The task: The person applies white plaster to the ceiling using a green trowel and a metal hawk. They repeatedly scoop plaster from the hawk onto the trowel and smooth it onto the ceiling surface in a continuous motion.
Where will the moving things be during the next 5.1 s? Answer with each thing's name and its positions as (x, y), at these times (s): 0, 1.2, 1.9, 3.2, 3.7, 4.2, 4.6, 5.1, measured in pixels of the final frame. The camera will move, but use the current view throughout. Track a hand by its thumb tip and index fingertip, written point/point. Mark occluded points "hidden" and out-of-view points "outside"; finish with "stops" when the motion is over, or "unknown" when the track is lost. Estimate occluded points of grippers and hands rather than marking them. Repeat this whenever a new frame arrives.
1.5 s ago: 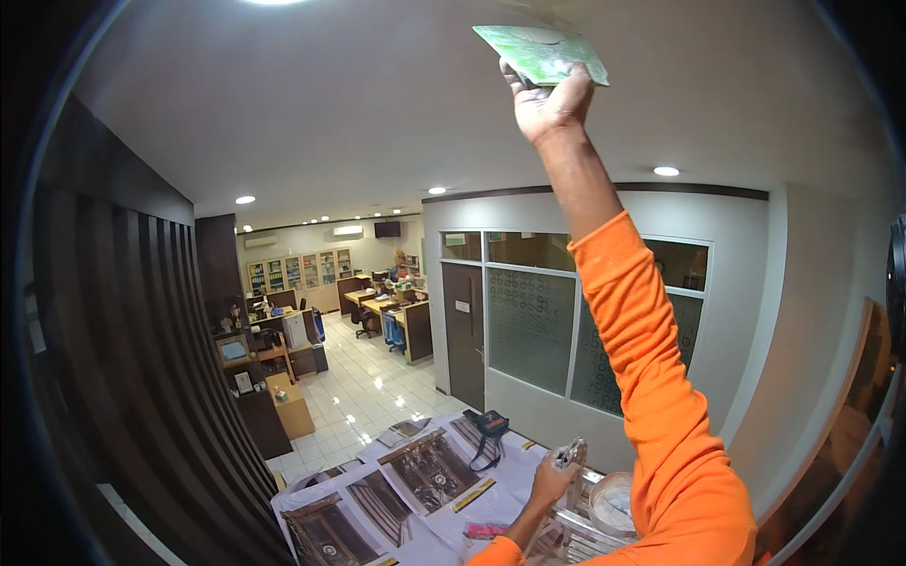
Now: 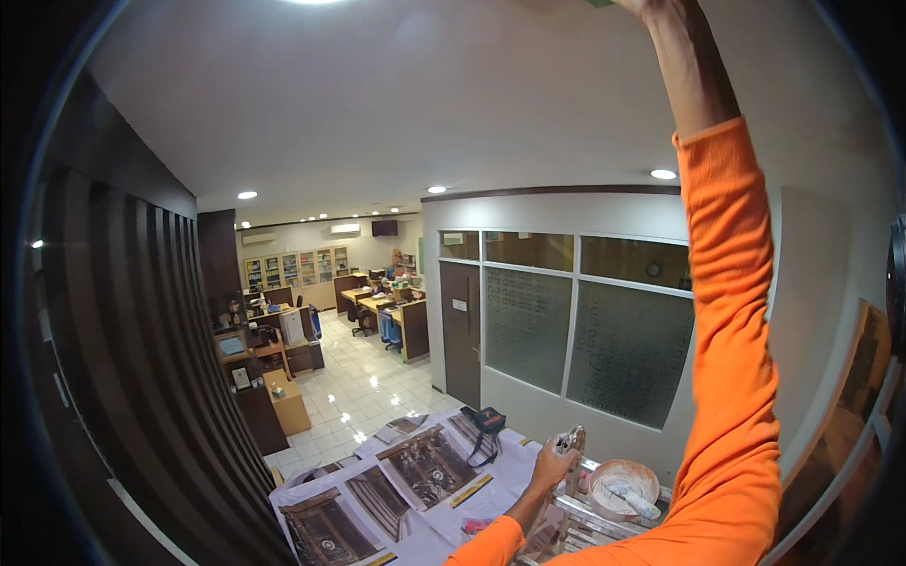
green plastic plaster trowel: (600, 3) outside outside outside outside outside (561, 16) outside
right hand: outside outside (547, 29)/outside outside (569, 4)/outside (555, 2)/outside (596, 36)/(542, 16) outside

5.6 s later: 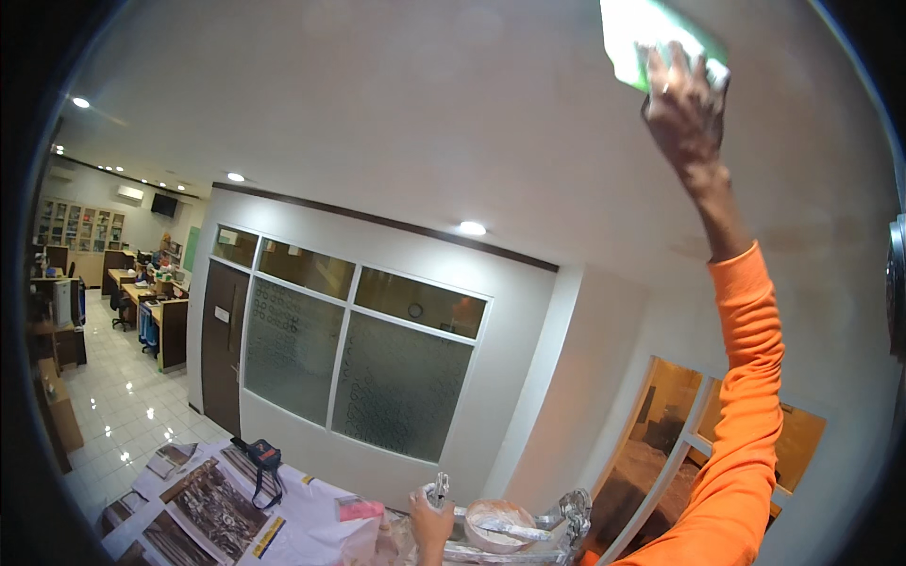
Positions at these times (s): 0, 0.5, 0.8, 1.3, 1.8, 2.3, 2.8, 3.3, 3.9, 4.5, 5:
green plastic plaster trowel: (657, 42) (596, 100) (615, 69) (656, 33) (653, 28) (661, 16) (654, 21) (623, 60) (655, 23) (605, 100) (609, 56)
right hand: (667, 82)/(641, 37) (585, 116)/(561, 86) (620, 102)/(593, 65) (656, 67)/(614, 28) (658, 76)/(624, 34) (675, 61)/(636, 24) (662, 66)/(621, 22) (633, 100)/(592, 59) (665, 57)/(621, 17) (607, 125)/(572, 86) (627, 62)/(606, 22)

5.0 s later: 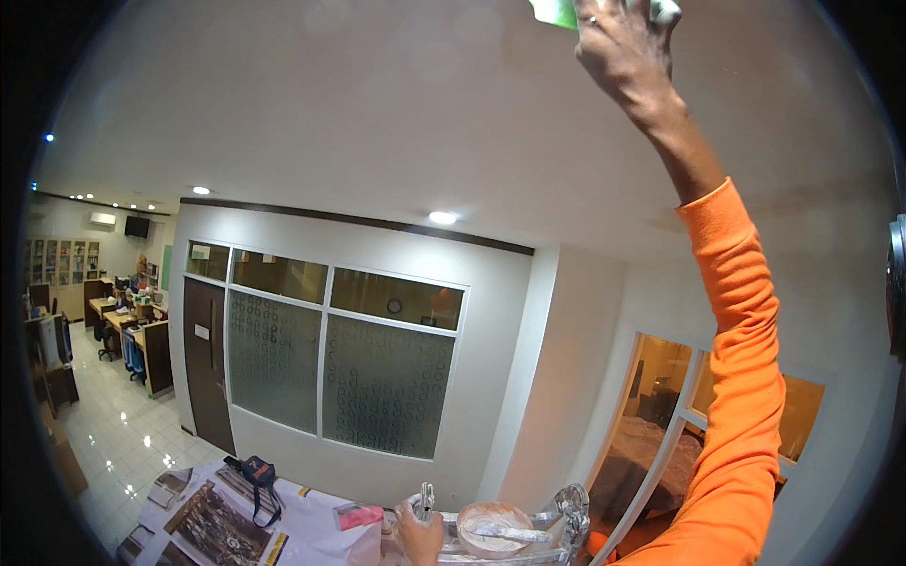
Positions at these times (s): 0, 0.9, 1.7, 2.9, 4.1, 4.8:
green plastic plaster trowel: (566, 8) (498, 128) (500, 103) (518, 121) (441, 53) (429, 26)
right hand: (588, 14)/outside (538, 138)/(520, 121) (539, 115)/(523, 98) (530, 116)/(533, 111) (400, 70)/(450, 30) (390, 54)/(455, 9)

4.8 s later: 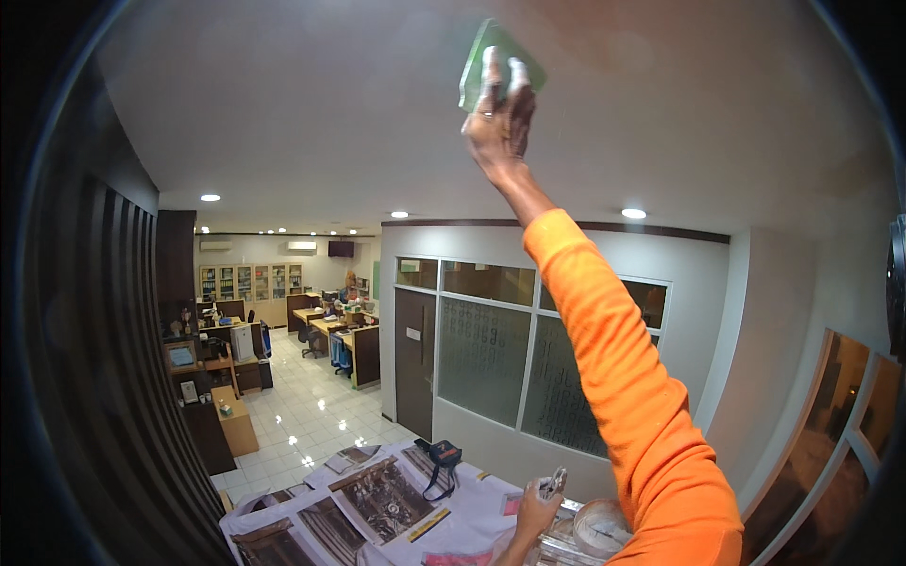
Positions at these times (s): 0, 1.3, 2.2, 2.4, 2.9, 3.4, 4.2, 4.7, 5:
green plastic plaster trowel: (498, 68) (587, 401) (600, 458) (604, 450) (616, 470) (622, 473) (651, 474) (644, 464) (629, 468)
metal putty knife: (616, 533) (616, 533) (628, 531) (631, 530) (618, 550) (635, 542) (644, 540) (646, 541) (625, 559)
left hand: (561, 494)/(549, 482) (563, 500)/(553, 484) (583, 496)/(587, 491) (598, 480)/(599, 477) (606, 485)/(605, 488) (608, 489)/(606, 494) (628, 485)/(624, 485) (624, 478)/(622, 478) (611, 481)/(608, 480)
right hand: (486, 99)/(504, 48) (626, 410)/(606, 402) (614, 492)/(613, 491) (632, 523)/(646, 505) (630, 564)/(636, 537) (645, 554)/(649, 531) (663, 543)/(666, 525) (655, 554)/(664, 533) (636, 558)/(643, 555)

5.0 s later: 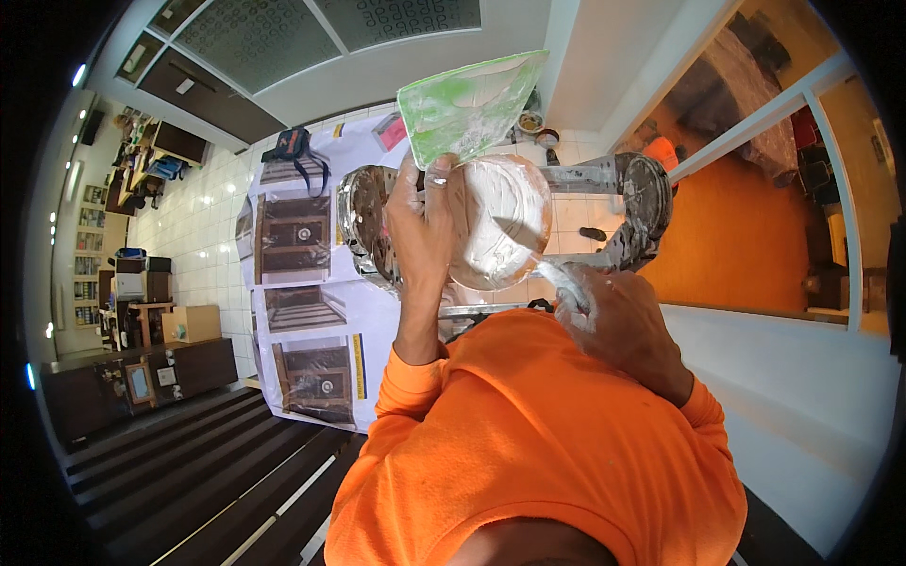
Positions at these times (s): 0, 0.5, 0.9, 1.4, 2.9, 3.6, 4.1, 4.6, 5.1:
green plastic plaster trowel: (467, 109) (489, 107) (530, 107) (540, 119) (472, 119) (437, 90) (531, 175) (507, 202) (446, 161)
metal putty knife: (545, 269) (525, 278) (519, 290) (526, 284) (606, 238) (645, 201) (650, 136) (623, 182) (609, 185)
left hand: (443, 158)/(439, 145) (462, 156)/(457, 142) (485, 150)/(479, 130) (489, 155)/(482, 137) (444, 156)/(447, 150) (409, 133)/(411, 123) (442, 128)/(470, 101) (437, 151)/(475, 119) (363, 152)/(396, 108)
right hand: (563, 299)/(572, 278) (540, 314)/(553, 289) (548, 318)/(562, 299) (539, 324)/(562, 313) (658, 270)/(618, 263) (698, 256)/(638, 238) (670, 185)/(640, 130) (640, 222)/(641, 152) (633, 232)/(632, 189)

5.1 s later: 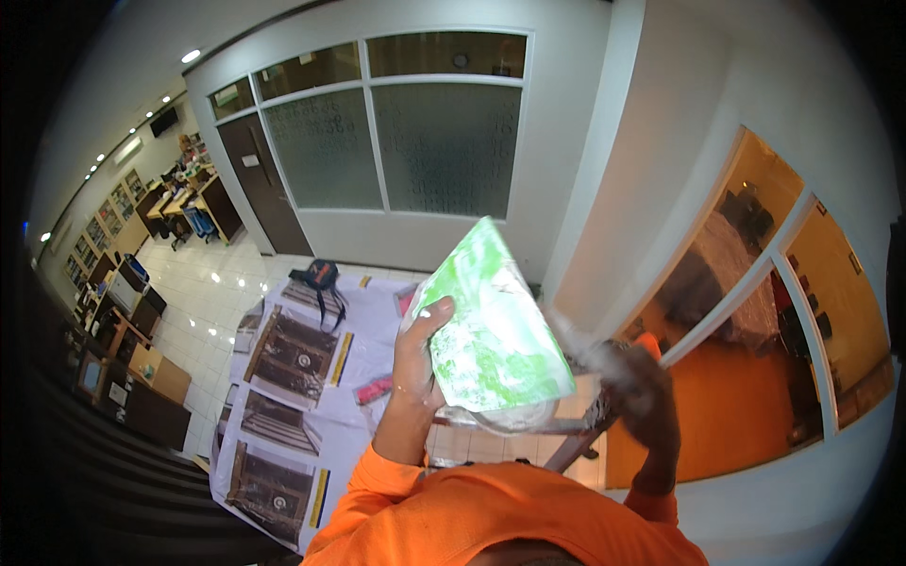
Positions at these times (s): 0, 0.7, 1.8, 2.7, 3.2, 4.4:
green plastic plaster trowel: (491, 325) (446, 269) (502, 83) hidden hidden hidden
metal putty knife: (587, 354) (536, 407) (528, 410) stops
left hand: (446, 304)/(466, 284) (402, 287)/(415, 267) (372, 293)/(358, 276) (418, 337)/(398, 315) stops
right hand: (602, 386)/(602, 357) (539, 427)/(550, 392) (565, 126)/(527, 85) unknown

